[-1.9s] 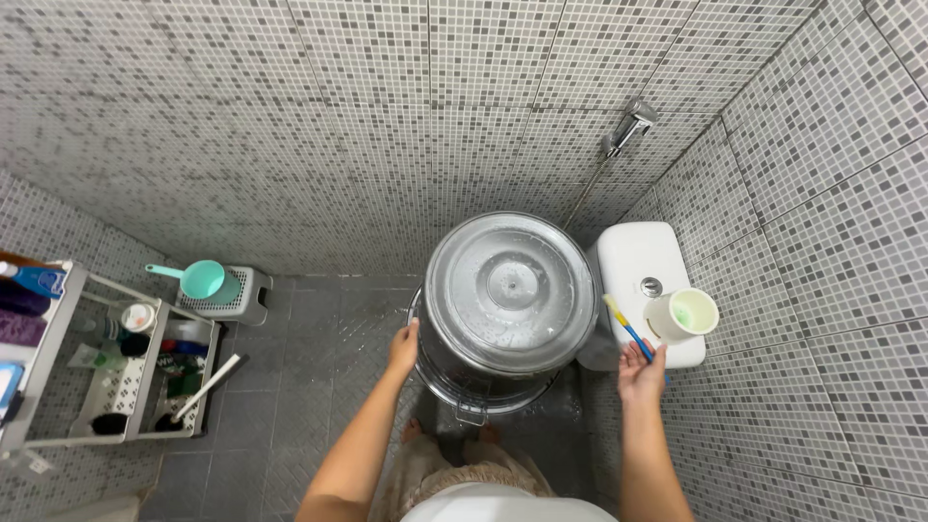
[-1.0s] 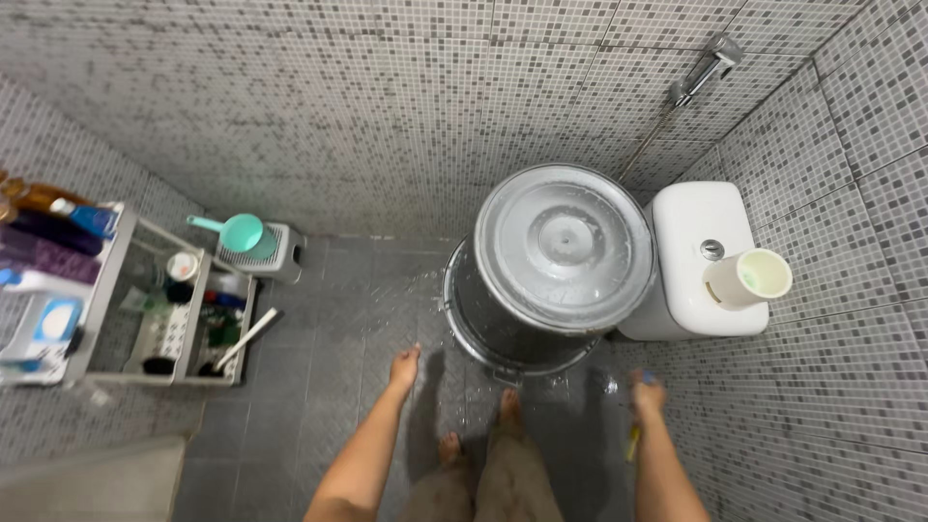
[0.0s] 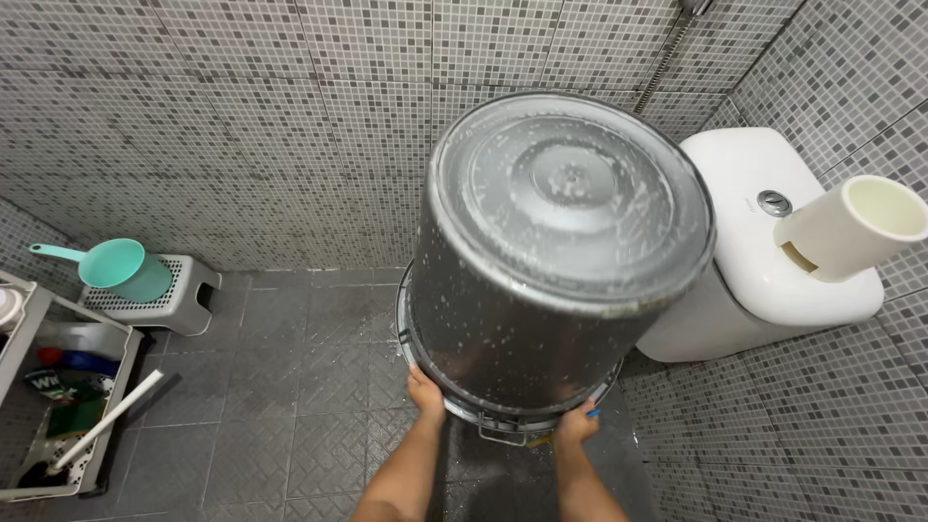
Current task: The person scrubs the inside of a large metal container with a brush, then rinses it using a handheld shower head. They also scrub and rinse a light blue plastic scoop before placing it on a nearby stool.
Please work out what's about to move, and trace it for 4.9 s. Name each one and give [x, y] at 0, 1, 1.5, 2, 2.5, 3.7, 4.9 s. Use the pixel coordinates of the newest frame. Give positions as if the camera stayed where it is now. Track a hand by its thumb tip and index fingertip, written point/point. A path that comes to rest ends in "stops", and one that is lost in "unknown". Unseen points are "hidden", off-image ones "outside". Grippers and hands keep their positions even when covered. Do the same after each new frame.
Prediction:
large gray bucket: [548, 268] [603, 43] [201, 86] [328, 172] [591, 147] [902, 86] [676, 152]
blue and yellow brush: [566, 428] [428, 492] [627, 220] [529, 223] [703, 321] [710, 368] [679, 419]
left hand: [408, 355]/[417, 362] [306, 240]/[290, 251] [368, 141]/[335, 115] [495, 224]/[481, 189] [644, 318]/[649, 301] [600, 416]/[569, 386] [616, 382]/[600, 349]
right hand: [597, 389]/[582, 397] [471, 394]/[454, 403] [602, 206]/[593, 215] [485, 162]/[504, 178] [686, 244]/[698, 249] [744, 377]/[726, 370] [734, 435]/[708, 424]

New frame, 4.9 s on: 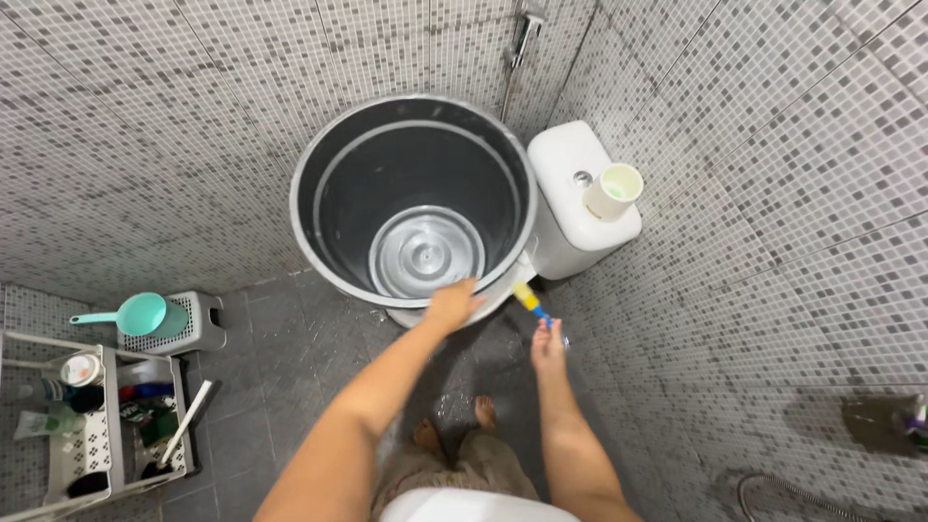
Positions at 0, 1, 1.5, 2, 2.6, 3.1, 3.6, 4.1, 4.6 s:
large gray bucket: [415, 206] [399, 215] [393, 223] [390, 222] [400, 230] [407, 235] [394, 233] [412, 225] [397, 249]
blue and yellow brush: [536, 307] [508, 280] [497, 305] [508, 273] [525, 295] [529, 287] [518, 293] [535, 302] [572, 304]
left hand: [483, 297]/[474, 281] [483, 290]/[471, 282] [498, 269]/[487, 260] [478, 293]/[468, 281] [511, 288]/[508, 263] [516, 295]/[514, 263] [519, 235]/[506, 224] [535, 257]/[523, 257] [525, 268]/[504, 229]
right hand: [566, 307]/[552, 306] [529, 275]/[518, 270] [516, 279]/[508, 274] [523, 277]/[513, 275] [544, 287]/[535, 289] [545, 276]/[535, 279] [539, 283]/[530, 285] [559, 298]/[548, 299] [597, 295]/[592, 301]

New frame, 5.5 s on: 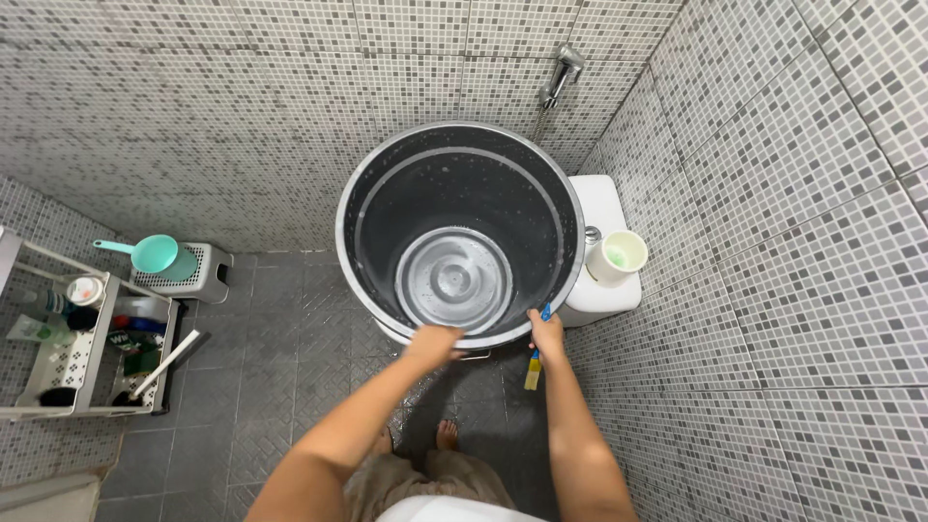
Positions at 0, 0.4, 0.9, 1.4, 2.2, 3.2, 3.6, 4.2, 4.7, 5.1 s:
large gray bucket: [460, 238] [456, 239] [452, 239] [420, 236] [364, 197] stops
blue and yellow brush: [538, 349] [526, 354] [531, 354] [564, 270] [180, 262] [167, 237] [131, 198] [606, 147] [594, 237] [463, 229]
light blue plastic scoop: [160, 257] [160, 257] [160, 257] [160, 257] [160, 257] [193, 255] [163, 245] [410, 215] [421, 212] [458, 223]
left hand: [461, 356]/[459, 336] [417, 340]/[414, 334] [415, 335]/[424, 328] [400, 350]/[401, 303] [79, 312]/[84, 307] [88, 271]/[91, 266] [56, 229]/[28, 193] [340, 244]/[347, 248] [403, 247]/[398, 249] [433, 257]/[427, 247]
right hand: [530, 309]/[535, 319] [517, 311]/[522, 326] [520, 310]/[528, 320] [541, 268]/[564, 287] [143, 272]/[151, 267] [146, 247]/[143, 249] [132, 221]/[98, 221] [621, 122]/[612, 140] [592, 224]/[598, 225] [466, 237]/[467, 228]

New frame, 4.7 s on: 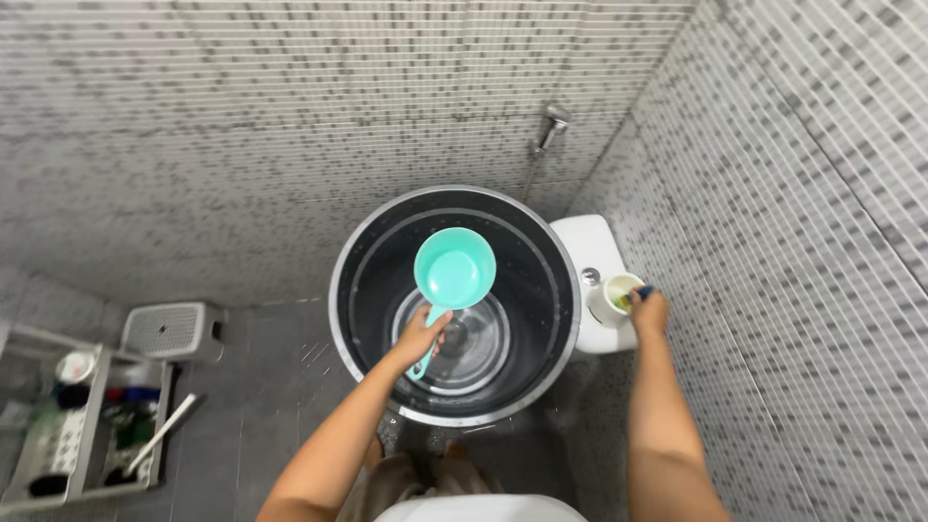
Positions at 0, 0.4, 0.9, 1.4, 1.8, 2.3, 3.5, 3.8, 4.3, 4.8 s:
blue and yellow brush: [634, 296] [507, 295] [499, 277] [474, 292] [496, 294] [478, 291] [505, 265] [524, 262] [512, 292] [545, 280]
light blue plastic scoop: [454, 271] [492, 282] [487, 276] [466, 255] [460, 257] [488, 278] [477, 279] [483, 283] [478, 279] [484, 301]
left hand: [449, 316]/[441, 316] [480, 326]/[470, 313] [464, 326]/[449, 316] [438, 311]/[421, 295] [434, 309]/[421, 291] [453, 331]/[444, 311] [429, 318]/[434, 307] [432, 321]/[436, 305] [432, 327]/[427, 311] [436, 341]/[440, 323]
right hand: [631, 283]/[637, 283] [511, 303]/[511, 294] [484, 280]/[484, 273] [481, 282]/[474, 282] [490, 295]/[487, 291] [474, 289]/[474, 284] [503, 264]/[497, 266] [524, 263]/[515, 265] [523, 284]/[517, 287] [560, 274]/[552, 275]

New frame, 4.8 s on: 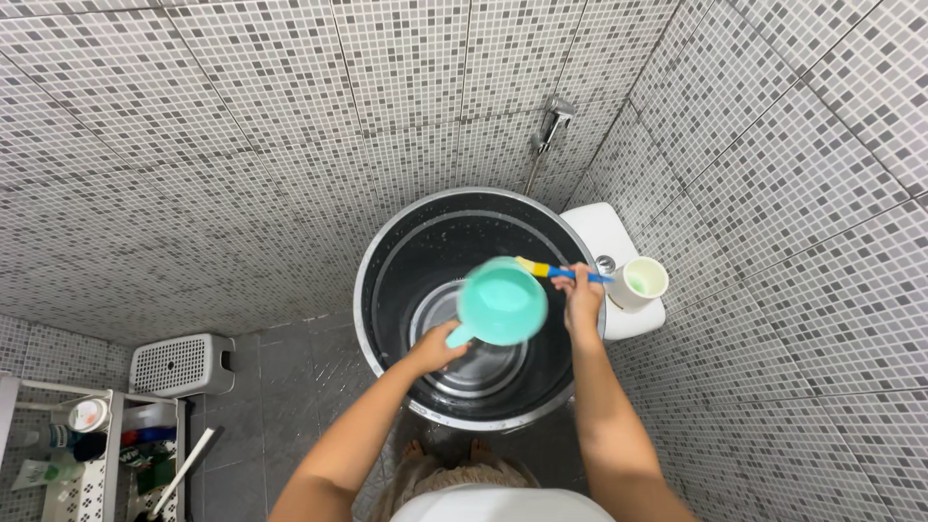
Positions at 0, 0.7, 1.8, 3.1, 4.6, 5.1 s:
blue and yellow brush: [564, 273] [553, 271] [521, 274] [672, 270] [513, 283] [526, 294]
light blue plastic scoop: [502, 302] [489, 276] [497, 286] [489, 269] [489, 262] [492, 274]
left hand: [465, 349]/[465, 331] [468, 319]/[467, 324] [481, 327]/[469, 322] [482, 327]/[480, 310] [472, 298]/[485, 299] [462, 302]/[482, 307]
right hand: [579, 265]/[570, 267] [562, 267]/[552, 271] [531, 277]/[525, 274] [682, 274]/[674, 269] [534, 279]/[530, 280] [538, 294]/[537, 295]

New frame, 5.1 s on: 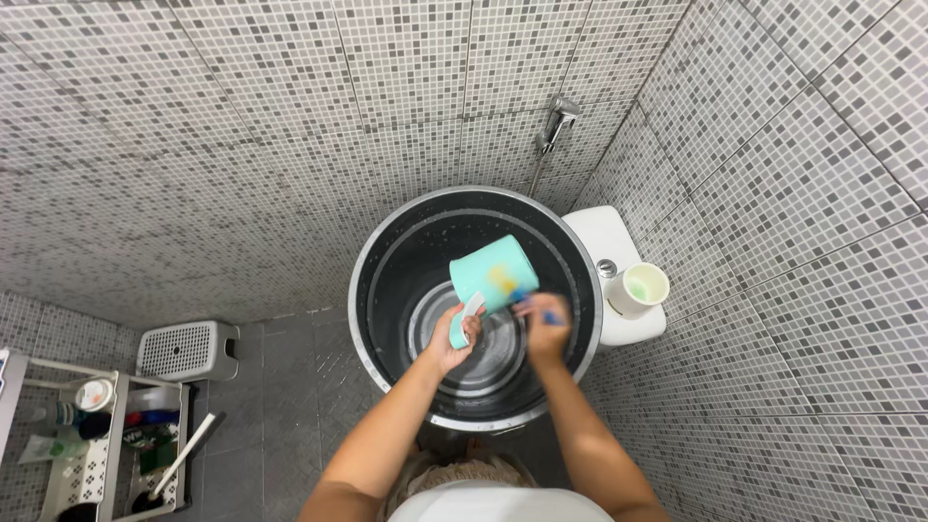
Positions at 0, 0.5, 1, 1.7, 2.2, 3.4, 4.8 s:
blue and yellow brush: [525, 299] [539, 282] [518, 275] [569, 278] [552, 272] [517, 332] [669, 283]
light blue plastic scoop: [492, 276] [505, 273] [502, 264] [484, 269] [486, 268] [458, 233] [465, 285]
left hand: [460, 303]/[481, 309] [488, 319]/[485, 335] [475, 328]/[473, 323] [469, 334]/[458, 342] [466, 334]/[453, 339] [451, 285]/[476, 298] [461, 310]/[453, 318]
right hand: [537, 300]/[536, 300] [548, 289]/[545, 291] [535, 270]/[530, 271] [584, 262]/[573, 270] [581, 262]/[573, 270] [534, 319]/[525, 329] [675, 210]/[675, 217]

